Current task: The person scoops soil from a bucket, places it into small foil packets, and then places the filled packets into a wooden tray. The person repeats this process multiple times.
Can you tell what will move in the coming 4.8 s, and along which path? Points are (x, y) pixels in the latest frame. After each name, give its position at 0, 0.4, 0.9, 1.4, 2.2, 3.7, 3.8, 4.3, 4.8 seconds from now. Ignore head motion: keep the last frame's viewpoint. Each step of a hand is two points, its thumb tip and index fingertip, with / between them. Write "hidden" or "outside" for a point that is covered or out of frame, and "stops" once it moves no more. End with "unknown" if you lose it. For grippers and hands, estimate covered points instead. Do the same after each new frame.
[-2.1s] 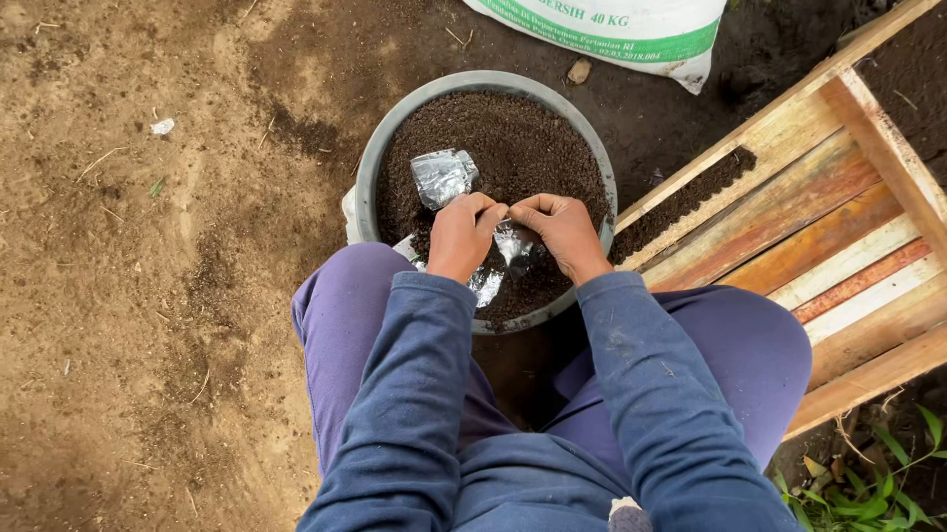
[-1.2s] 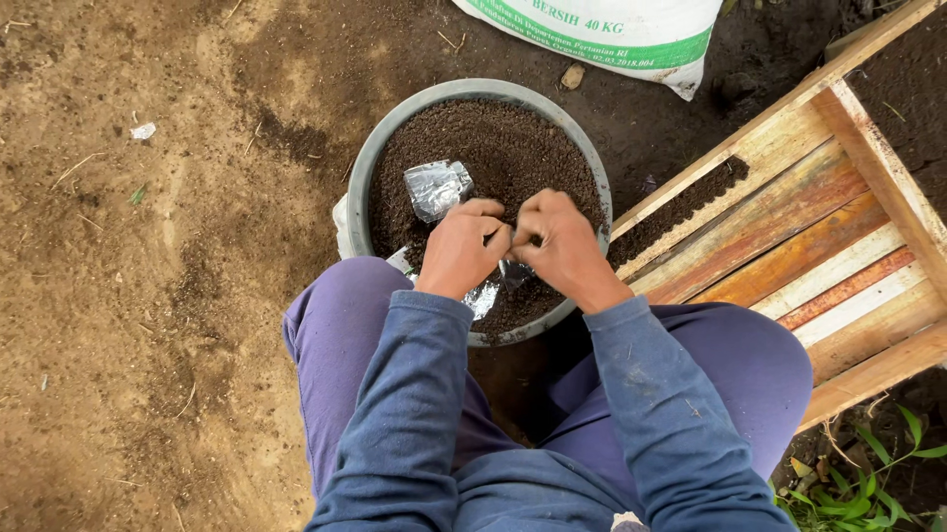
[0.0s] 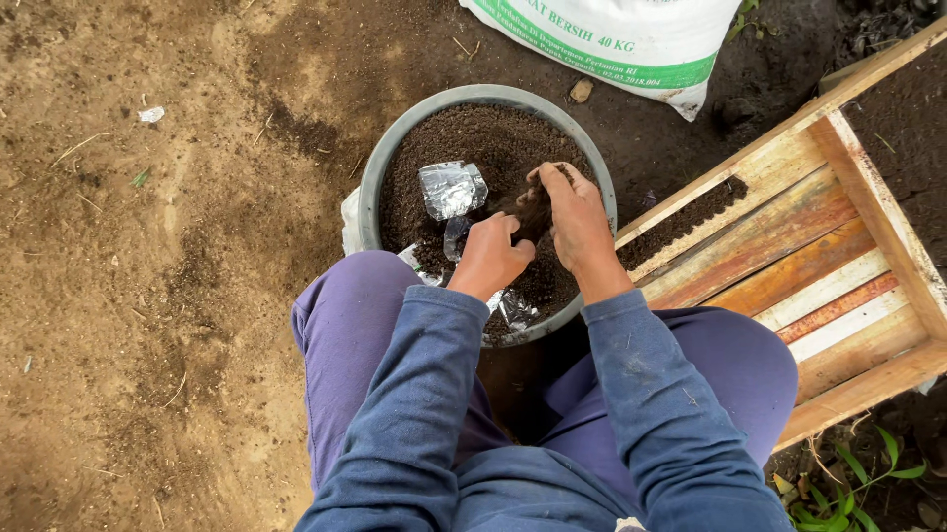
small silver foil packet: hidden hidden hidden hidden hidden (525, 223) (529, 224) (534, 238) (526, 243)
left hand: (525, 238)/(516, 219) (521, 232)/(526, 213) (529, 253)/(527, 238) (538, 247)/(531, 221) (557, 259)/(534, 219) (522, 225)/(519, 209) (529, 224)/(522, 206) (520, 213)/(522, 218) (527, 209)/(528, 224)
right hand: (546, 167)/(526, 174) (544, 246)/(529, 224) (545, 243)/(533, 240) (522, 245)/(532, 209) (509, 196)/(508, 204) (659, 152)/(663, 153) (574, 174)/(589, 180) (525, 217)/(526, 199) (516, 242)/(539, 239)

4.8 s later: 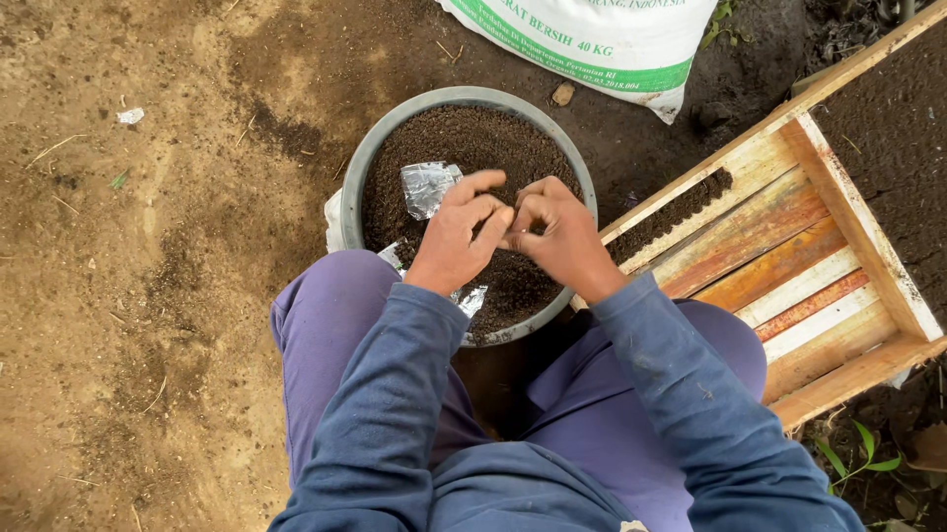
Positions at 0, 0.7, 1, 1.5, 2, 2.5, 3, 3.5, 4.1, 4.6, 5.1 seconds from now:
small silver foil packet: (507, 239) (483, 245) (497, 246) (496, 238) (497, 228) (509, 235) (516, 230) (700, 169) (724, 178) (731, 174) (731, 174)
small silver foil packet: hidden hidden (473, 184) (473, 184) (473, 184) (473, 184) (473, 184) (489, 167) (496, 182) (496, 190) (483, 223)
left hand: (507, 206)/(509, 221) (475, 229)/(493, 228) (497, 247)/(490, 232) (496, 241)/(493, 224) (514, 243)/(486, 214) (526, 244)/(513, 212) (534, 247)/(520, 214) (499, 218)/(502, 178) (488, 196)/(484, 181) (487, 198)/(480, 196) (466, 208)/(468, 204)
right hand: (498, 239)/(520, 235) (514, 197)/(522, 191) (511, 148)/(517, 160) (515, 237)/(501, 236) (526, 256)/(522, 190) (560, 142)/(548, 172) (488, 235)/(502, 216) (680, 194)/(689, 172) (726, 180)/(731, 180) (484, 189)/(491, 188) (484, 233)/(491, 219)

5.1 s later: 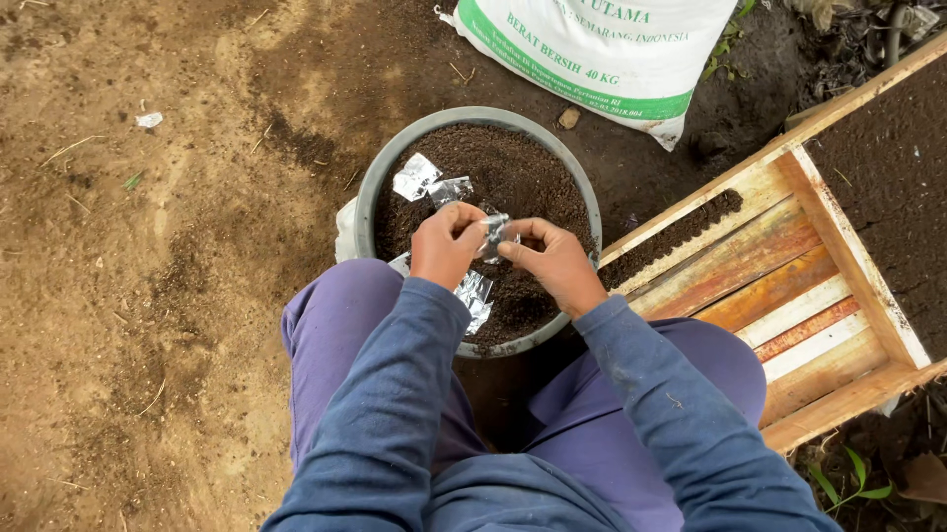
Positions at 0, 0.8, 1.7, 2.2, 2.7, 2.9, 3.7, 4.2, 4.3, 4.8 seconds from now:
small silver foil packet: (497, 236) (510, 250) (484, 254) (502, 253) (511, 243) (523, 245) (505, 241) (515, 251) stops
left hand: (479, 222)/(481, 218) (491, 228)/(497, 242) (472, 241)/(488, 250) (503, 251)/(502, 236) (510, 244)/(513, 246) (497, 229)/(511, 203) (515, 252)/(508, 228) (538, 271)/(514, 235) (538, 272)/(515, 235) (538, 268)/(535, 249)
right hand: (498, 246)/(503, 233) (503, 232)/(510, 247) (500, 205)/(521, 200) (525, 163)/(534, 174) (533, 248)/(517, 248) (542, 254)/(530, 242) (503, 266)/(520, 227) (545, 168)/(547, 200) (536, 175)/(542, 206) (520, 264)/(510, 221)

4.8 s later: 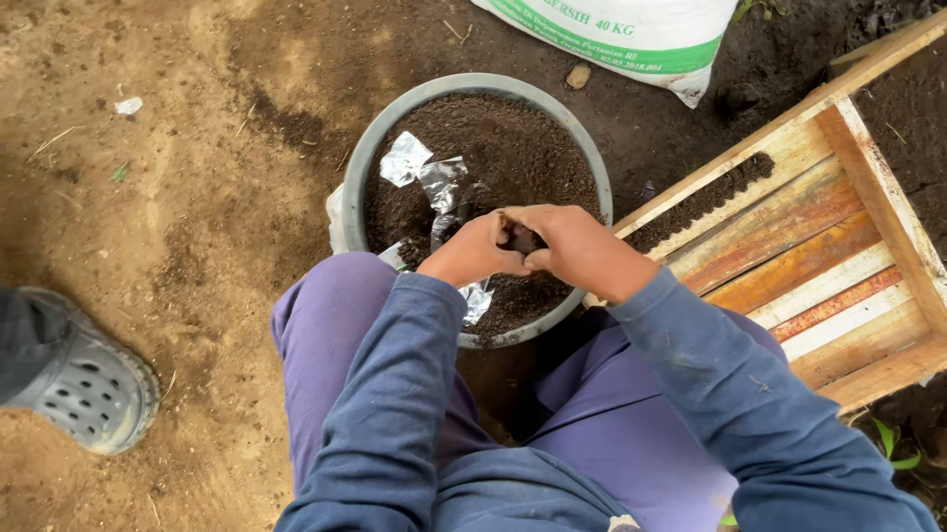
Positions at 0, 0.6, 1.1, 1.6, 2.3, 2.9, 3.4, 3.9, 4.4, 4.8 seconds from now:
small silver foil packet: (519, 239) (813, 140) (776, 159) (766, 157) stops
small silver foil packet: (442, 180) (440, 173) (502, 177) (504, 184) (511, 215) (478, 226) (494, 228) (510, 228) (496, 211) (503, 224)
left hand: (541, 255)/(539, 233) (491, 208)/(481, 195) (487, 177)/(479, 165) (498, 191)/(494, 168) (503, 195)/(509, 198) (462, 208)/(479, 206) (499, 228)/(495, 210) (494, 213)/(511, 187) (512, 231)/(487, 194) (522, 234)/(504, 199)
right hand: (519, 257)/(507, 209) (806, 143)/(815, 128) (775, 143)/(792, 143) (511, 178)/(510, 170) (496, 216)/(521, 212) (484, 204)/(505, 182) (513, 151)/(499, 167) (531, 238)/(515, 224) (519, 226)/(511, 180) (560, 134)/(549, 159)

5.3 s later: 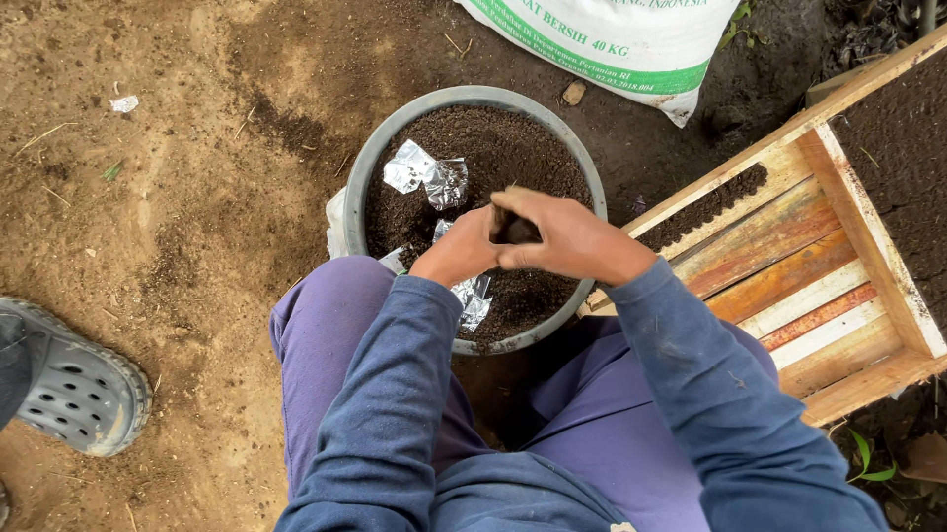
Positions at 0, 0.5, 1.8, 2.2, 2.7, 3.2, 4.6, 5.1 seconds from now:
small silver foil packet: (516, 231) (715, 163) (772, 166) stops
small silver foil packet: (445, 182) (445, 182) (487, 203) (508, 204) (494, 191) (505, 228) (492, 230) (510, 227)
small silver foil packet: hidden hidden (486, 209) (479, 247) (498, 286) stops
left hand: (535, 250)/(526, 216) (431, 199)/(403, 192) (473, 185)/(475, 194) (476, 220)/(464, 231) (490, 205)/(485, 207) (489, 194)/(492, 210) (496, 226)/(491, 206) (492, 218)/(510, 188)
right hand: (491, 255)/(491, 198) (707, 179)/(715, 160) (488, 198)/(496, 205) (513, 197)/(525, 189) (498, 201)/(506, 181) (495, 198)/(499, 198) (519, 150)/(501, 167) (529, 238)/(512, 226)

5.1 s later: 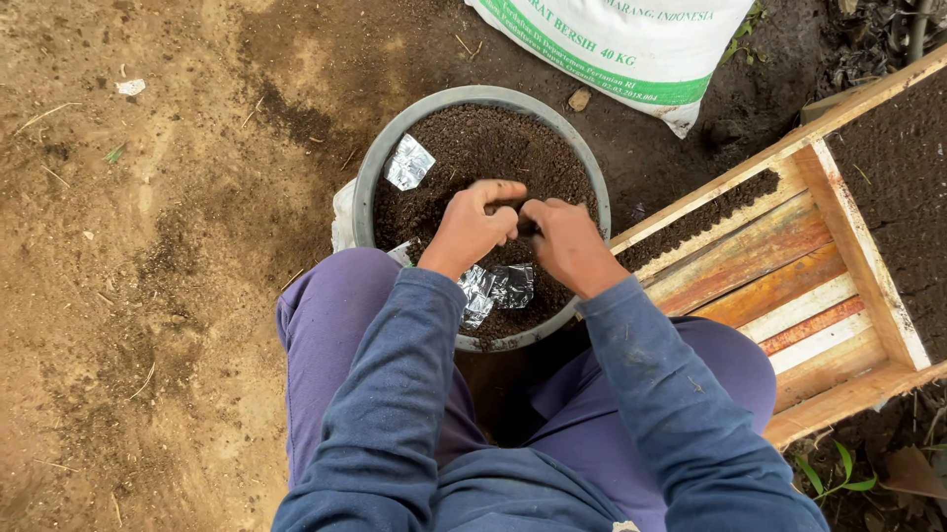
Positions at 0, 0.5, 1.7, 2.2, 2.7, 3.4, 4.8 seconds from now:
small silver foil packet: (524, 225) (513, 208) (526, 234) (777, 158) (777, 178) (781, 169) (781, 169)
small silver foil packet: (511, 285) (511, 285) (511, 285) (526, 268) (562, 190) (550, 198) (499, 242)
left hand: (505, 216)/(523, 188) (520, 234)/(515, 217) (528, 246)/(522, 213) (501, 285)/(498, 274) (516, 222)/(513, 219) (521, 209)/(520, 196) (503, 239)/(509, 227)
right hand: (539, 238)/(523, 225) (544, 206)/(537, 195) (516, 256)/(507, 201) (759, 171)/(766, 156) (771, 175)/(777, 186) (531, 190)/(532, 182) (546, 162)/(529, 168)

